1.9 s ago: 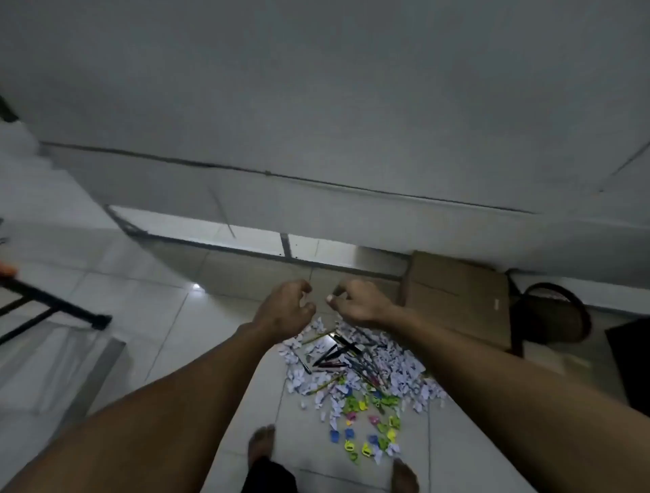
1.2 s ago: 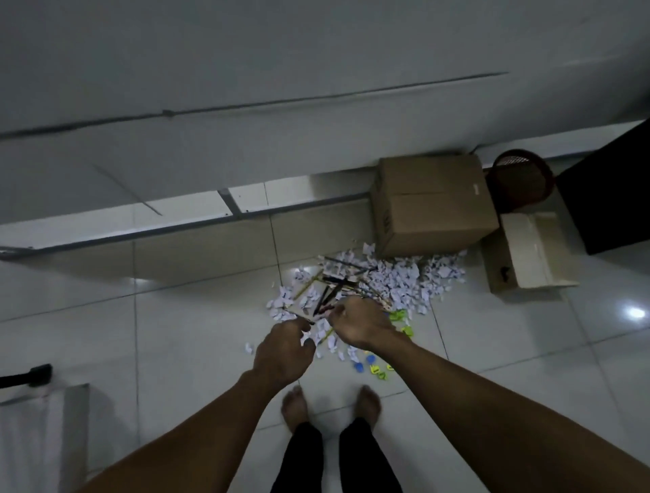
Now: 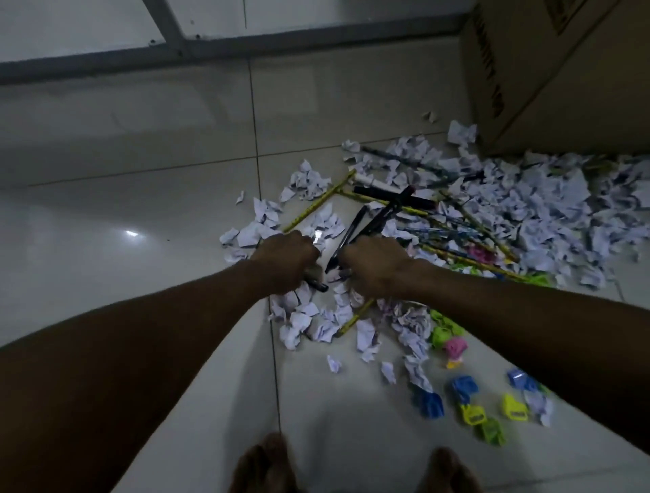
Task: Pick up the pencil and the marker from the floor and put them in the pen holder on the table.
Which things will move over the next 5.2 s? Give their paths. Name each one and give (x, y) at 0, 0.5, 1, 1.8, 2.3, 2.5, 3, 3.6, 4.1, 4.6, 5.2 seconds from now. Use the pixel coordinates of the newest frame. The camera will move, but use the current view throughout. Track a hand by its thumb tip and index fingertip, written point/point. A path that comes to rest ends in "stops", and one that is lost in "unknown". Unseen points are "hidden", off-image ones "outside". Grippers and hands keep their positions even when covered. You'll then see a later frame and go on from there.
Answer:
bunch of yellow pencils, red pen and black marker: (374, 224) (374, 224) (374, 224) (386, 226) (418, 264) (408, 264) (424, 255) (427, 254) (404, 243) (389, 234) (421, 212)
left hand: (302, 265)/(314, 254) (309, 267)/(319, 257) (308, 252)/(312, 223) (337, 234)/(332, 245) (381, 267)/(369, 257) (374, 270)/(375, 249) (360, 228)/(358, 238) (388, 230)/(369, 225) (382, 234)/(384, 240) (369, 226)/(375, 234) (359, 207)/(368, 233)
right hand: (350, 272)/(344, 256) (367, 276)/(361, 264) (360, 300)/(357, 288) (396, 246)/(391, 251) (401, 288)/(412, 294) (388, 285)/(406, 287) (432, 255)/(423, 264) (413, 243)/(414, 246) (400, 202)/(386, 213) (390, 205)/(379, 219) (440, 181)/(418, 194)

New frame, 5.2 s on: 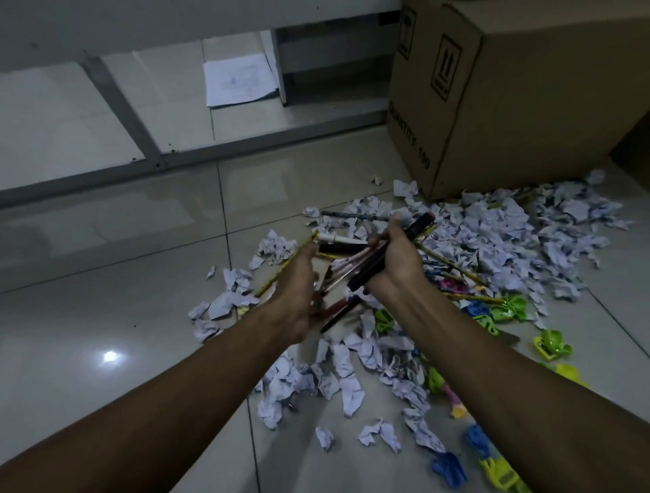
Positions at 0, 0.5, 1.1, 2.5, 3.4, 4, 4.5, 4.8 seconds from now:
bunch of yellow pencils, red pen and black marker: (386, 254) (381, 238) (397, 286) (411, 255) (393, 263) (394, 261) (444, 240) (430, 256)
left hand: (316, 245)/(332, 271) (318, 249)/(368, 264) (286, 265)/(282, 269) (343, 211)/(341, 218) (310, 249)/(314, 259) (339, 299)/(329, 299) (342, 306)/(329, 307) (317, 289)/(311, 298)
right hand: (387, 213)/(373, 230) (356, 219)/(356, 233) (373, 272)/(362, 284) (415, 276)/(415, 266) (393, 282)/(391, 268) (395, 275)/(395, 262) (429, 244)/(427, 250) (415, 260)/(416, 256)

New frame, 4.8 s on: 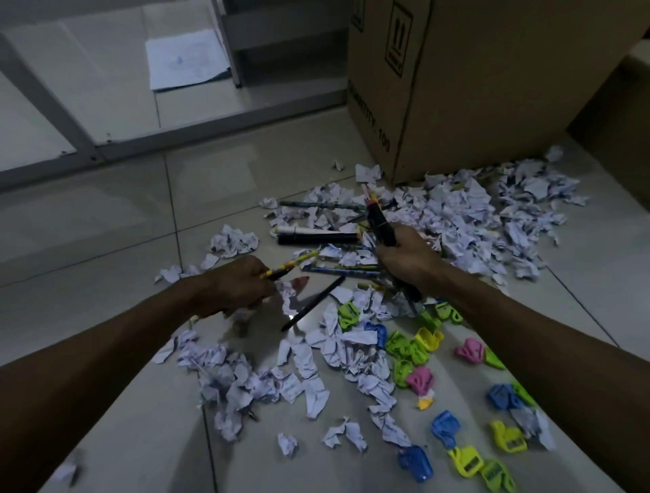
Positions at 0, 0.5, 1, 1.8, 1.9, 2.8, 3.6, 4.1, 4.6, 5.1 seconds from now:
bunch of yellow pencils, red pen and black marker: (390, 244) (374, 255) (371, 270) (416, 233) (423, 235) (380, 265) (410, 224) (396, 185) (423, 226) (440, 276)
bunch of blue pencils with black and white markers: (318, 237) (318, 237) (318, 237) (318, 237) (318, 237) (318, 237) (318, 237) (318, 237) (318, 237) (338, 236)
left hand: (273, 287)/(266, 298) (269, 268)/(263, 272) (302, 285)/(284, 294) (327, 289)/(310, 288) (320, 279)/(312, 280) (372, 261)/(347, 214) (332, 226)/(360, 267) (364, 223)/(398, 229) (331, 241)/(339, 252) (333, 249)/(330, 226)
right hand: (375, 249)/(376, 245) (370, 277)/(375, 265) (368, 286)/(379, 271) (397, 224)/(394, 221) (403, 218)/(400, 225) (351, 223)/(341, 240) (400, 199)/(396, 206) (361, 190)/(372, 185) (390, 220)/(399, 221) (404, 269)/(407, 278)

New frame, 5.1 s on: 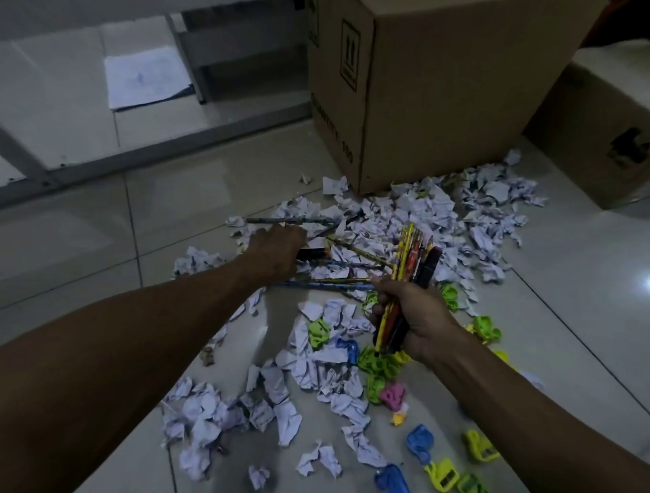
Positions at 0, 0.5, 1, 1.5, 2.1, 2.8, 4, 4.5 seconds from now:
bunch of yellow pencils, red pen and black marker: (406, 288) (413, 286) (421, 282) (451, 293) (491, 307) (474, 302) (464, 306) (471, 310)
bunch of blue pencils with black and white markers: (305, 253) (302, 242) (338, 219) (367, 235) (429, 256) (442, 198) (356, 280) (385, 265)
left hand: (304, 265)/(300, 241) (292, 260)/(305, 236) (341, 243)/(333, 230) (346, 244)/(345, 234) (400, 270)/(398, 253) (430, 196)/(413, 214) (336, 289)/(325, 270) (357, 269)/(361, 262)
right hand: (372, 283)/(374, 292) (379, 279)/(380, 286) (387, 274)/(383, 278) (413, 283)/(416, 287) (453, 294)/(458, 300) (436, 290)/(439, 295) (425, 294)/(428, 299) (431, 298)/(437, 303)

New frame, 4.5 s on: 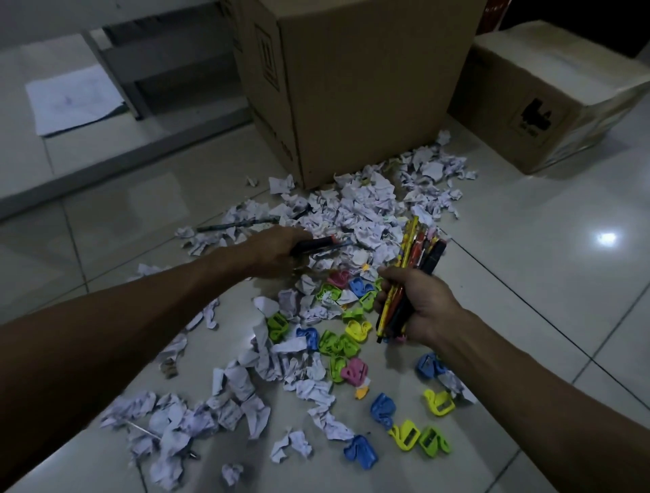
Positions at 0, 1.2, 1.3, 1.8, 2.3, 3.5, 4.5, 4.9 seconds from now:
bunch of yellow pencils, red pen and black marker: (408, 280) (378, 268) (376, 270) (358, 260) (273, 180) (274, 234) (405, 217) (430, 234)
bunch of blue pencils with black and white markers: (307, 247) (242, 200) (237, 197) (253, 216) (186, 193) (126, 219) (283, 226) (364, 238)
left hand: (306, 260)/(309, 253) (262, 212)/(253, 209) (252, 218)/(241, 212) (247, 228)/(244, 219) (207, 184)/(205, 189) (148, 205)/(150, 210) (303, 243)/(291, 237) (355, 253)/(363, 236)
right hand: (373, 275)/(378, 279) (345, 264)/(347, 270) (341, 265)/(342, 272) (324, 264)/(329, 263) (280, 209)/(288, 195) (283, 246)/(276, 224) (385, 213)/(380, 214) (403, 245)/(415, 242)

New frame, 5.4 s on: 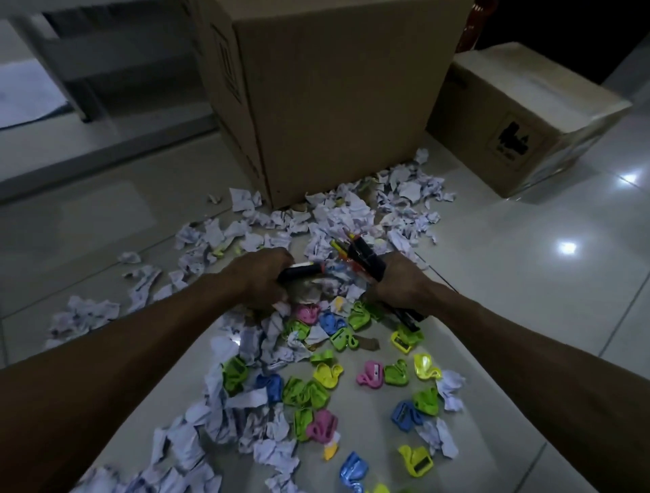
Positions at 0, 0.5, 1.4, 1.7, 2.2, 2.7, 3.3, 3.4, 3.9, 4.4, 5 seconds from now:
bunch of yellow pencils, red pen and black marker: (378, 274) (399, 276) (369, 271) (396, 264) (358, 287) (277, 251) hidden hidden hidden hidden hidden
bunch of blue pencils with black and white markers: (292, 273) (279, 235) (193, 240) (167, 250) (140, 276) (122, 269) hidden hidden hidden hidden hidden
left hand: (284, 294)/(292, 269) (278, 256)/(284, 242) (209, 257)/(215, 237) (200, 262)/(196, 255) (186, 247)/(160, 262) (168, 232)/(144, 252) unknown
right hand: (364, 298)/(377, 282) (376, 289)/(386, 275) (342, 283)/(349, 280) (365, 267)/(361, 262) (315, 296)/(332, 300) (231, 260)/(250, 261) unknown

